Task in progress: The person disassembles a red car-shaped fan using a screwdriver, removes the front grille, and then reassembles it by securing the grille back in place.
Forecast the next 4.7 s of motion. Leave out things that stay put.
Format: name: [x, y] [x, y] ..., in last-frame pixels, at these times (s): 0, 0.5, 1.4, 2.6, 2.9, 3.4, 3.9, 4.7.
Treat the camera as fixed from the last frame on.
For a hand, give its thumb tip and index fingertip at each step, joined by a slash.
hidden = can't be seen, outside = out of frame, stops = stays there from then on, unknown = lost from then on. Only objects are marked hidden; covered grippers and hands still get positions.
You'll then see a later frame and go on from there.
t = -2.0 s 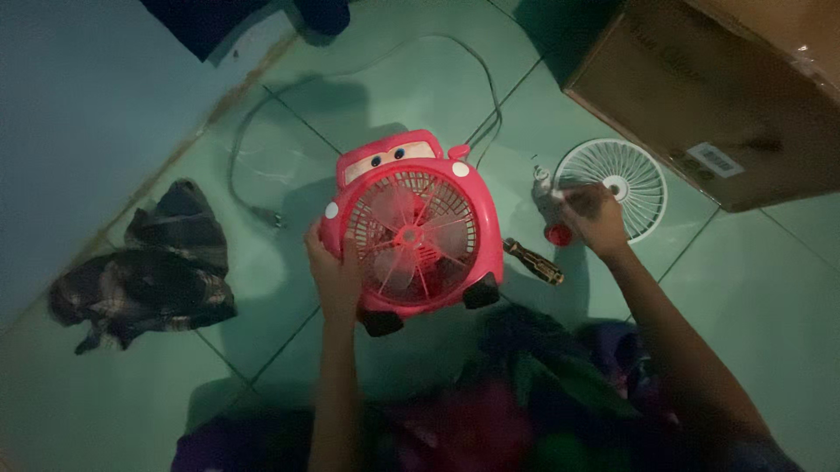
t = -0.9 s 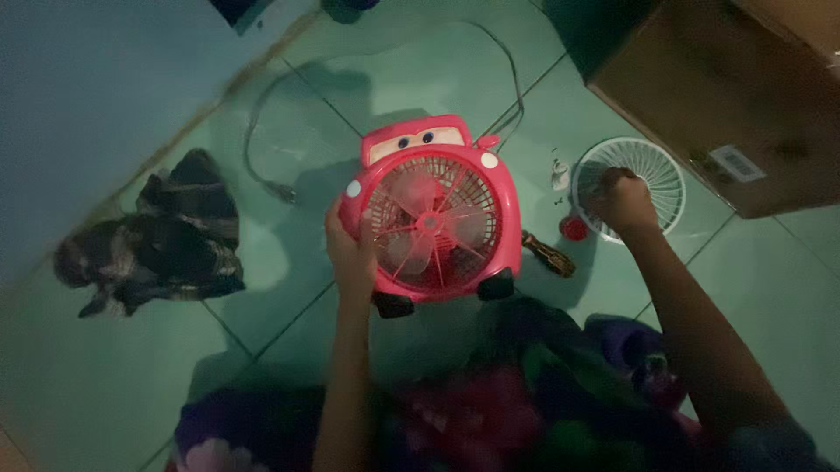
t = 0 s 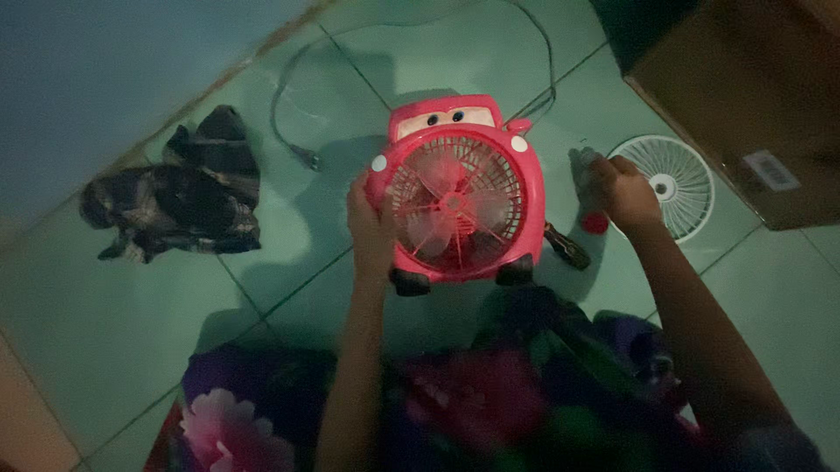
small white plastic hub piece: hidden hidden [564, 211] [581, 191] [598, 178] [587, 159] [500, 183] [454, 209]
right hand: [596, 182]/[596, 166] [605, 181]/[610, 170] [559, 224]/[572, 199] [588, 194]/[590, 184] [602, 181]/[600, 177] [585, 169]/[591, 163] [514, 199]/[506, 175] [466, 229]/[463, 199]

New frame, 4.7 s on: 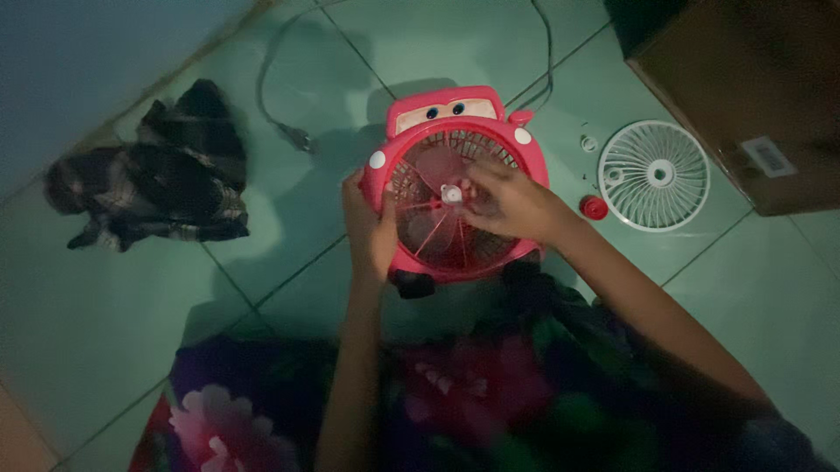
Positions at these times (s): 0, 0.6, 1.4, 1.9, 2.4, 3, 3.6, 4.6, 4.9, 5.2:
left hand: [388, 187]/[365, 167] [388, 186]/[365, 167] [389, 188]/[365, 169] [402, 188]/[378, 157] [451, 204]/[457, 182] [453, 204]/[451, 188] [461, 198]/[456, 181] [470, 203]/[466, 188] [460, 207]/[456, 176] [463, 208]/[461, 189]
right hand: [464, 216]/[461, 183] [464, 203]/[453, 188] [467, 216]/[451, 198] [467, 213]/[460, 193] [467, 208]/[472, 193] [553, 173]/[541, 161] [601, 183]/[601, 171] [496, 198]/[487, 181] [484, 205]/[481, 187] [478, 209]/[475, 195]

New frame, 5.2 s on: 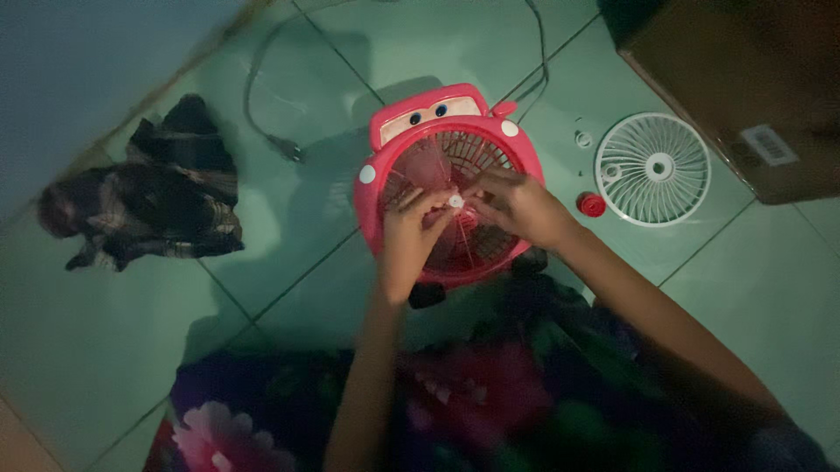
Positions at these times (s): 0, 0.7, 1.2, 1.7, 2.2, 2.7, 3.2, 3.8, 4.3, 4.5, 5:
black and yellow screwdriver: hidden hidden hidden hidden hidden hidden hidden [561, 231] [646, 203] [681, 163] [533, 158]
right hand: [473, 208]/[469, 194] [474, 206]/[469, 191] [474, 209]/[472, 188] [478, 211]/[464, 185] [481, 190]/[473, 173] [472, 205]/[465, 188] [497, 204]/[492, 178] [554, 251]/[574, 222] [665, 213]/[667, 204] [708, 157]/[702, 150] [519, 161]/[544, 139]

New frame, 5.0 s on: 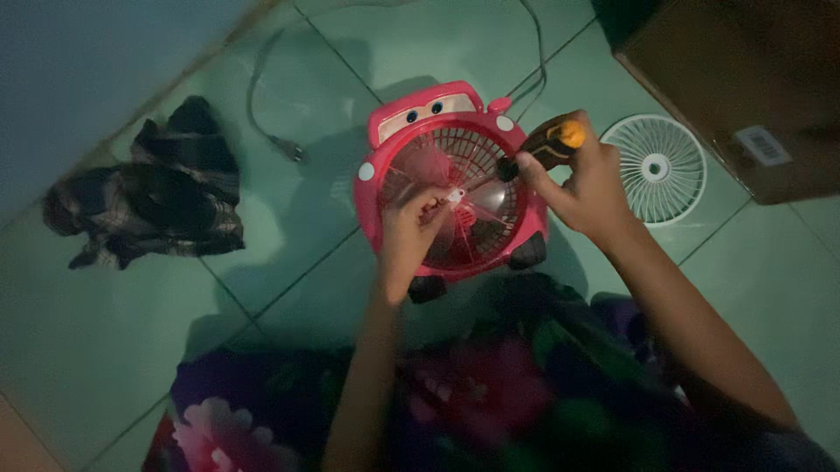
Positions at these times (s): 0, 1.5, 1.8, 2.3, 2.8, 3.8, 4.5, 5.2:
black and yellow screwdriver: [532, 153] [490, 158] [490, 144] [472, 144] [480, 135] [490, 152] [498, 159] [482, 161]
right hand: [518, 158]/[543, 137] [467, 174]/[490, 138] [457, 162]/[469, 121] [459, 162]/[479, 112] [448, 151]/[454, 116] [505, 144]/[486, 127] [466, 174]/[469, 152] [481, 177]/[468, 134]

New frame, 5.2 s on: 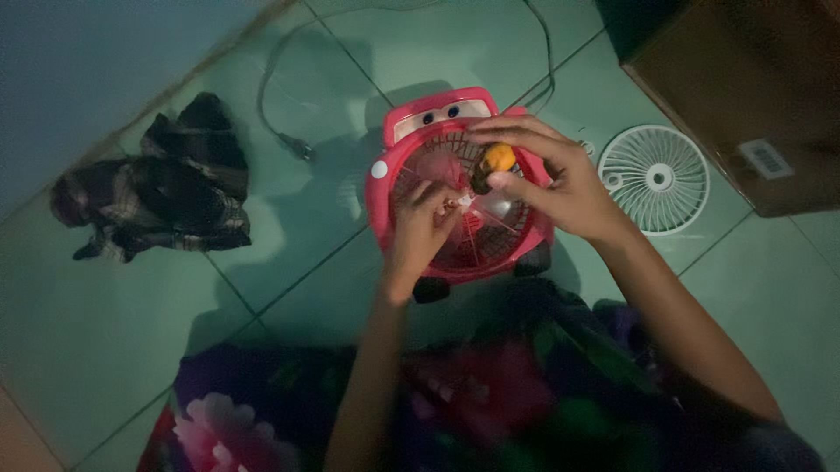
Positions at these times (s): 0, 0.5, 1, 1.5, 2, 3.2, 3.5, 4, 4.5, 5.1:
black and yellow screwdriver: [491, 168] [499, 167] [497, 162] [491, 160] [510, 164] [514, 166] [502, 167] [499, 172] [514, 164] [501, 168]
right hand: [490, 184]/[478, 141] [468, 176]/[484, 150] [525, 144]/[486, 143] [492, 173]/[488, 142] [486, 166]/[476, 156] [487, 174]/[488, 168] [520, 144]/[488, 147] [511, 181]/[496, 156] [491, 163]/[494, 162] [496, 187]/[509, 143]

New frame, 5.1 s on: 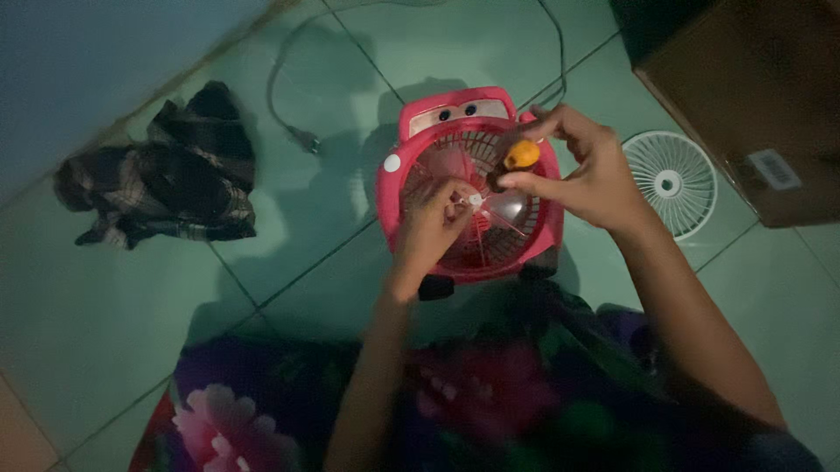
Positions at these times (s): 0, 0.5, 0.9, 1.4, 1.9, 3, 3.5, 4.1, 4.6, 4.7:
black and yellow screwdriver: [511, 167] [523, 162] [505, 158] [504, 171] [516, 172] [519, 170] [504, 168] [515, 195] [519, 191] [518, 187]
left hand: [471, 208]/[467, 192] [472, 210]/[475, 189] [471, 209]/[474, 187] [476, 211]/[472, 196] [479, 206]/[475, 188] [480, 211]/[468, 193] [479, 214]/[465, 193] [478, 216]/[469, 183] [469, 212]/[448, 193] [467, 210]/[448, 183]
right hand: [505, 186]/[519, 143] [495, 160]/[524, 138] [514, 147]/[496, 137] [493, 195]/[513, 146] [502, 174]/[542, 156] [488, 148]/[506, 160] [507, 172]/[508, 145] [477, 202]/[500, 182] [495, 161]/[509, 178] [491, 157]/[510, 163]

